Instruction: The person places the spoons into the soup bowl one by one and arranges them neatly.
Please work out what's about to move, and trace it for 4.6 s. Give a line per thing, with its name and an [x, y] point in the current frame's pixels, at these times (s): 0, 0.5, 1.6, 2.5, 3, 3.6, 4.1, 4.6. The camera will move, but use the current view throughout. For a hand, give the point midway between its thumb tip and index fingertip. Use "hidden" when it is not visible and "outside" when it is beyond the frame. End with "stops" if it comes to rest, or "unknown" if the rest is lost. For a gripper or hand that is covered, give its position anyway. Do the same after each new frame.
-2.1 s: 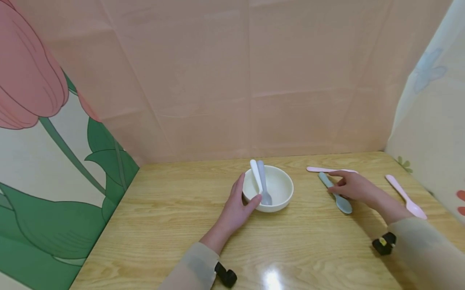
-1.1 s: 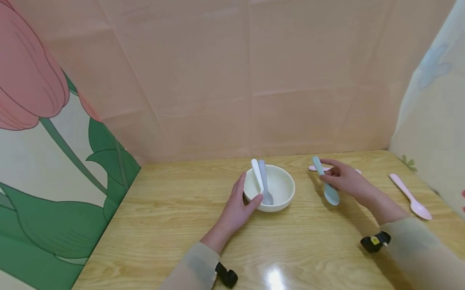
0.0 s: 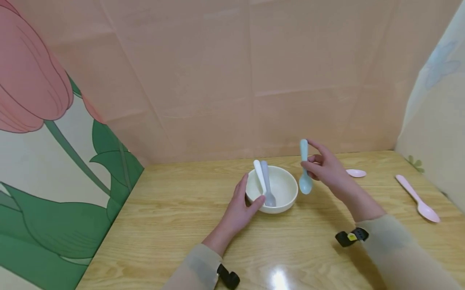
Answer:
light teal plastic spoon: [304, 167] [295, 164] [280, 172] [276, 178] [273, 181] stops
right hand: [313, 150] [304, 147] [289, 154] [283, 161] [281, 163] [278, 165] stops

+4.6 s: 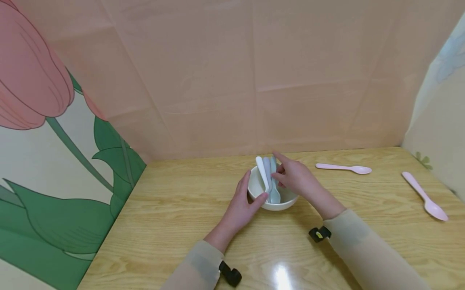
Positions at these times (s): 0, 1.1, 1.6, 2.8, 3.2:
right hand: [281, 164] [281, 165] [285, 161] [322, 146] [334, 144]

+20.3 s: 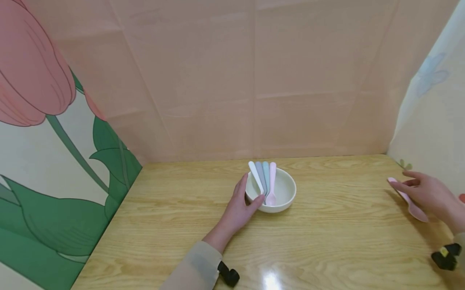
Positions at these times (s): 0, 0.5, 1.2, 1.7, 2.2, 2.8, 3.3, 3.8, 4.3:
pink plastic spoon: [408, 200] [407, 200] [407, 200] [407, 200] [404, 198] [400, 196] [390, 190] [377, 185] [357, 181]

